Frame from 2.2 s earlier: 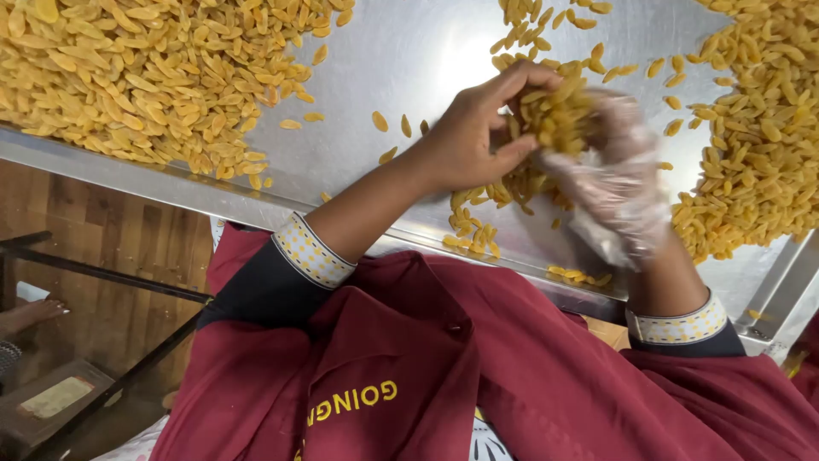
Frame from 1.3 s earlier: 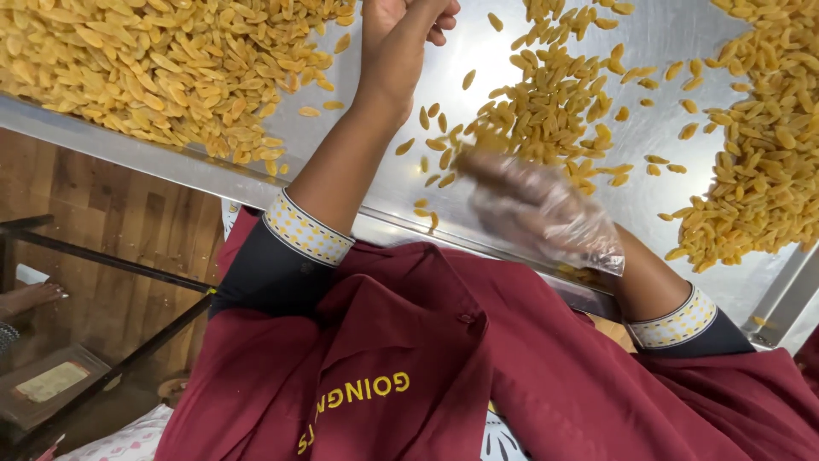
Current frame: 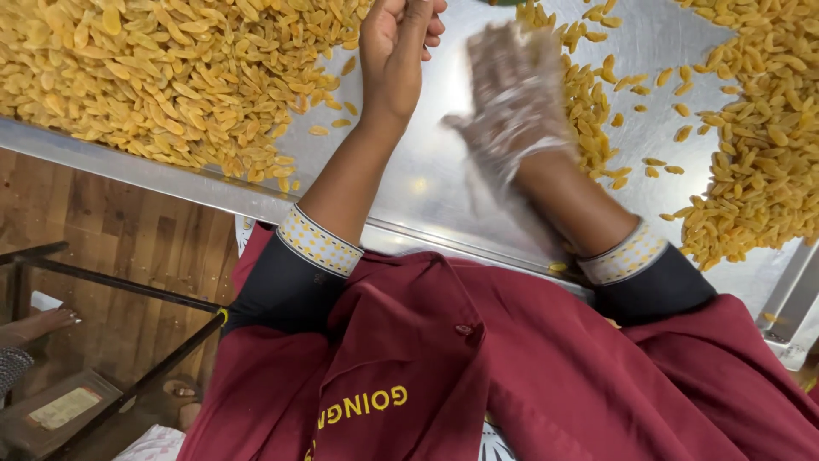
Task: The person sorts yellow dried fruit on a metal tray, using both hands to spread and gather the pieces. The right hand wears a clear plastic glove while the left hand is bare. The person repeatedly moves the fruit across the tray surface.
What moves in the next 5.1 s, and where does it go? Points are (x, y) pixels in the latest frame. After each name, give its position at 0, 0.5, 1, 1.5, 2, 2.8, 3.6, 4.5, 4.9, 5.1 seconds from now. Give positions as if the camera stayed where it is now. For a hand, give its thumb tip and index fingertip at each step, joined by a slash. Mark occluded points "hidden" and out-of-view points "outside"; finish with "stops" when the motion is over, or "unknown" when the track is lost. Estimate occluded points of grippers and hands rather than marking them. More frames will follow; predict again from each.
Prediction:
batch of yellow raisins: (582, 109) (665, 132) (771, 140) hidden hidden hidden hidden hidden hidden hidden
batch of yellow raisins: hidden hidden hidden hidden (171, 88) (395, 95) (473, 143) (466, 140) (465, 164) (541, 155)
left hand: outside/(440, 9) (446, 3)/(455, 22) (451, 27)/(456, 36) (468, 60)/(473, 43) (134, 102)/(76, 79) (404, 143)/(356, 99) (469, 210)/(454, 136) unknown
right hand: (439, 123)/(467, 39) (547, 117)/(536, 101) (764, 82)/(743, 27) (521, 160)/(534, 87) (516, 174)/(524, 103) (510, 178)/(527, 103) (502, 166)/(522, 130) (447, 201)/(462, 90) (497, 156)/(483, 185) (574, 96)/(593, 104)

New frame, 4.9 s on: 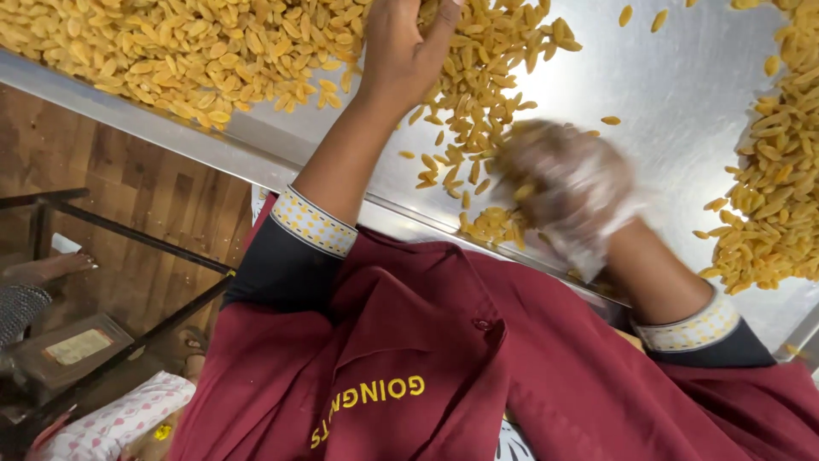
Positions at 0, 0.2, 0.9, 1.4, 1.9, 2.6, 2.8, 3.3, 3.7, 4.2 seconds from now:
batch of yellow raisins: (505, 160) (585, 159) (565, 151) (576, 128) (531, 152) (543, 172) (588, 156) (566, 158) (573, 135) (558, 149)
right hand: (540, 155)/(522, 184) (630, 100)/(648, 110) (626, 153)/(662, 106) (578, 162)/(621, 83) (566, 147)/(605, 66) (632, 95)/(657, 81) (776, 97)/(788, 54) (611, 189)/(650, 136) (544, 168)/(587, 91) (735, 107)/(783, 35)

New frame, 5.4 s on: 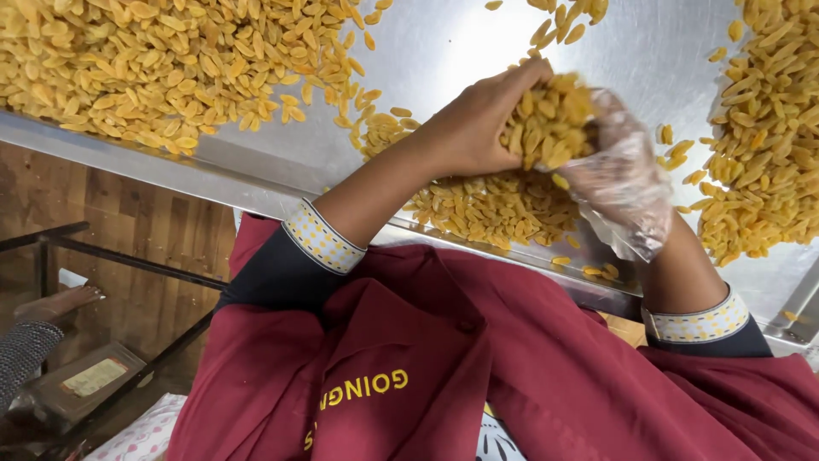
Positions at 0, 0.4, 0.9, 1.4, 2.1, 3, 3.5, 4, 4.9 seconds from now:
batch of yellow raisins: (548, 128) (517, 160) (463, 152) (522, 156) (536, 165) (502, 173) (524, 154) (536, 118) (524, 111)
left hand: (537, 164)/(548, 90) (512, 97)/(563, 30) (443, 15)/(446, 12) (453, 41)/(450, 31) (500, 193)/(530, 114) (389, 214)/(396, 110) (475, 188)/(524, 110) (466, 49)/(494, 13) (452, 60)/(467, 44)
right hand: (539, 154)/(562, 93) (630, 126)/(663, 67) (476, 251)/(449, 201) (679, 91)/(663, 76) (532, 215)/(556, 116) (566, 261)/(559, 250) (507, 206)/(524, 144) (611, 103)/(645, 56) (610, 93)/(602, 96)

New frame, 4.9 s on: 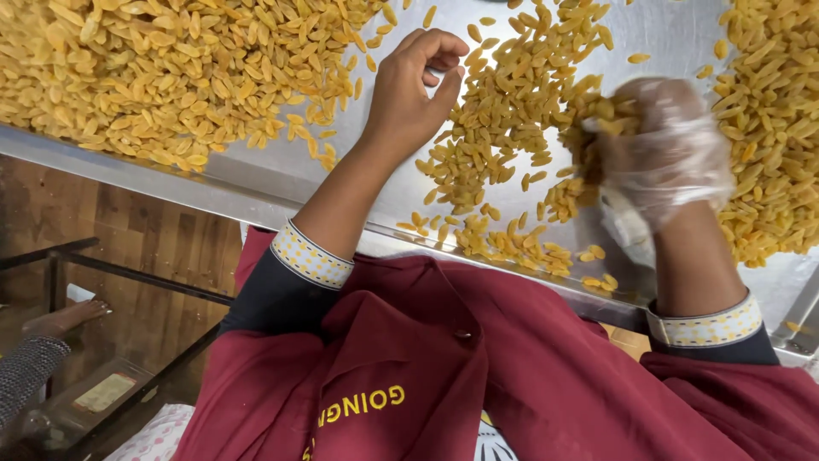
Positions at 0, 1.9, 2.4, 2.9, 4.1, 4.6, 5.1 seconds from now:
batch of yellow raisins: (525, 122) (534, 148) (541, 161) (532, 159) (507, 180) (520, 191) (545, 167)
left hand: (453, 73)/(467, 58) (449, 55)/outside (449, 57)/(429, 10) (498, 102)/(458, 46) (451, 48)/(455, 31) (458, 64)/(457, 42) (447, 67)/(412, 37)
right hand: (609, 103)/(601, 107) (497, 162)/(521, 102) (620, 138)/(629, 84) (586, 167)/(631, 177) (509, 105)/(516, 57) (553, 134)/(545, 128) (720, 94)/(713, 67)

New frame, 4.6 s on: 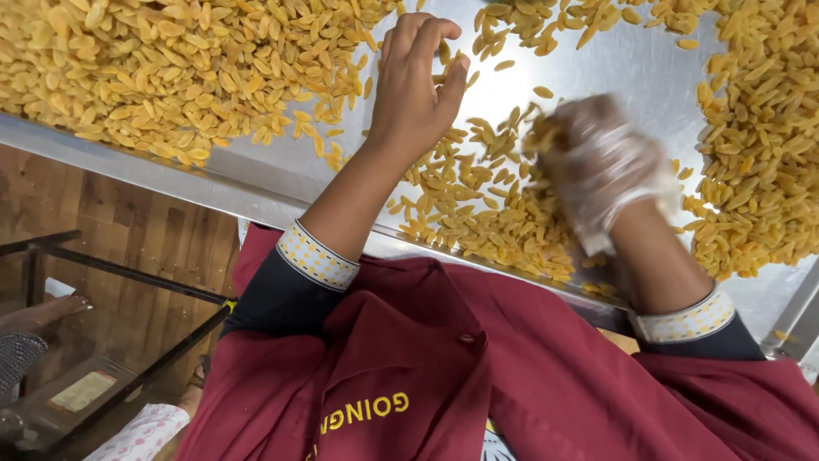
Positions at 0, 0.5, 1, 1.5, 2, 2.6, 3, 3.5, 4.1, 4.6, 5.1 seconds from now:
batch of yellow raisins: (518, 192) (544, 169) (518, 214) (566, 123) (526, 180) (551, 141) (543, 126) (518, 124) (502, 129) (547, 143) (540, 144)
left hand: (460, 64)/(459, 41) (448, 67)/(413, 35) (464, 252)/(512, 184) (528, 148)/(557, 82) (426, 242)/(429, 159) (509, 172)/(551, 105) (460, 45)/(468, 24) (447, 44)/(455, 25) (468, 47)/(468, 41) (470, 46)/(458, 21) (496, 107)/(460, 36)
right hand: (552, 136)/(544, 130) (718, 99)/(712, 73) (551, 247)/(545, 198) (618, 173)/(651, 104) (561, 256)/(580, 272) (562, 174)/(613, 129) (602, 138)/(629, 74) (491, 196)/(476, 164) (477, 184)/(507, 112) (637, 123)/(650, 93) (642, 140)/(669, 104)

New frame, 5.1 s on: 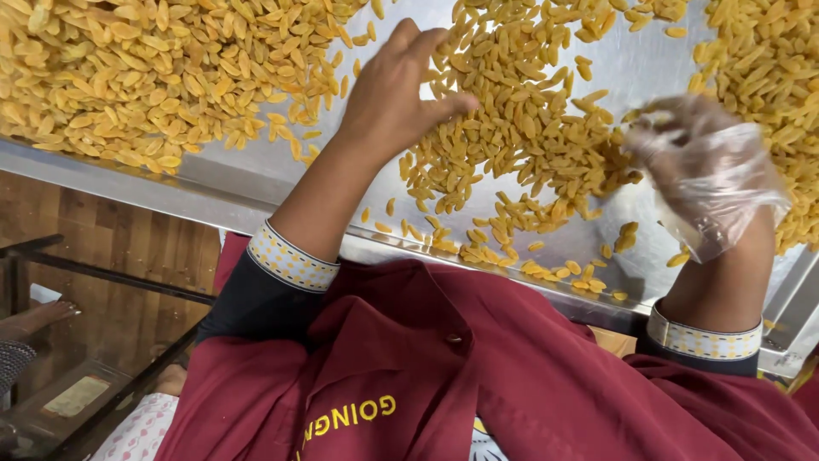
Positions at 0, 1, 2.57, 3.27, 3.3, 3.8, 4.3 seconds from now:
batch of yellow raisins: (525, 141) (519, 150) (560, 151) (524, 151) (523, 148) (522, 159) (522, 158)
left hand: (480, 104)/(443, 32) (487, 97)/(521, 50) (440, 42)/(435, 20) (484, 185)/(522, 111) (490, 183)/(526, 108) (482, 100)/(514, 54) (508, 123)/(489, 40)
right hand: (626, 136)/(653, 99) (697, 103)/(708, 82) (768, 102)/(780, 69) (506, 192)/(537, 118) (507, 189)/(538, 114) (699, 101)/(712, 75) (635, 78)/(632, 77)

